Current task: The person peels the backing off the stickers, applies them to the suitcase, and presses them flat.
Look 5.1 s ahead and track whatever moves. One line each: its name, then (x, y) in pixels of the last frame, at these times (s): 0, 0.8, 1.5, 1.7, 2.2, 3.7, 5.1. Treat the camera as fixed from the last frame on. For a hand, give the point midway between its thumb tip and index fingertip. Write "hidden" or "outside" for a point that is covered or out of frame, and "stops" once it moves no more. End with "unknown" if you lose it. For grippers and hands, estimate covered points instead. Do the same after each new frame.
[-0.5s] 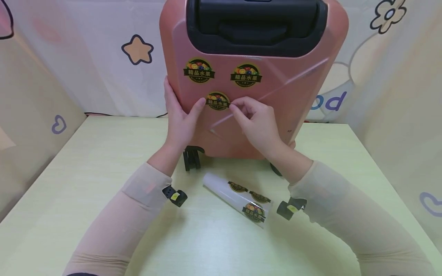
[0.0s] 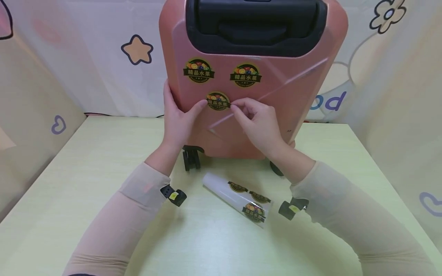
right hand: (232, 110) (236, 111) (209, 118) (209, 118) (211, 117) (218, 115) (220, 122)

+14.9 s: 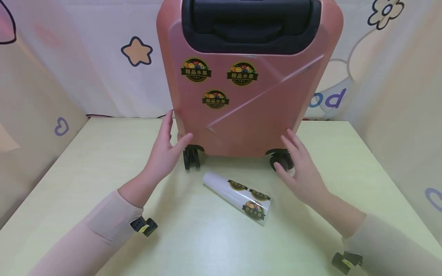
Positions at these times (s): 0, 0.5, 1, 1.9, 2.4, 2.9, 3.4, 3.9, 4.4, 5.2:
curled white sticker backing sheet: (238, 196) (238, 196) (238, 198) (229, 203) (229, 200) (226, 186) stops
round fruit sticker: (238, 185) (238, 185) (238, 185) (233, 193) (231, 187) (230, 181) (228, 182) (230, 185) (231, 188) hidden
left hand: (186, 121) (194, 147) (216, 169) (232, 190) (231, 193) (225, 185) (224, 182) (225, 184) (228, 186) (229, 186)
right hand: (276, 149) (258, 182) (252, 188) (241, 184) (239, 182) (238, 182) (235, 185) (232, 187) stops

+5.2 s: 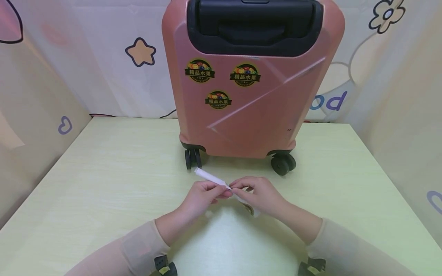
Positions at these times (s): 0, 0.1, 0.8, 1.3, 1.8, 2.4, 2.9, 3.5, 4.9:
curled white sticker backing sheet: (227, 187) (226, 187) (227, 187) (227, 187) (230, 182) (228, 201) stops
round fruit sticker: hidden hidden (233, 185) (232, 181) (241, 171) (233, 174) (234, 170) (231, 158) (228, 139)
left hand: (230, 186) (230, 186) (232, 186) (231, 187) (228, 187) (227, 177) (227, 173) (223, 162) (218, 143)
right hand: (232, 188) (232, 187) (232, 188) (236, 183) (248, 166) (240, 175) (239, 176) (244, 161) (242, 147)

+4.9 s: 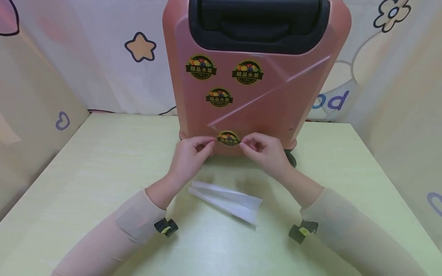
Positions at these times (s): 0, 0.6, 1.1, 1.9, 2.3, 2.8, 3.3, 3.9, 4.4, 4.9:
round fruit sticker: (229, 138) (230, 128) (230, 127) (229, 127) (229, 126) (230, 127) (227, 131) (229, 128) stops
left hand: (218, 142) (215, 137) (213, 126) (203, 113) stops
right hand: (243, 146) (243, 138) (242, 136) (241, 136) (241, 135) (241, 138) (238, 143) (240, 138) (242, 136) (242, 135)

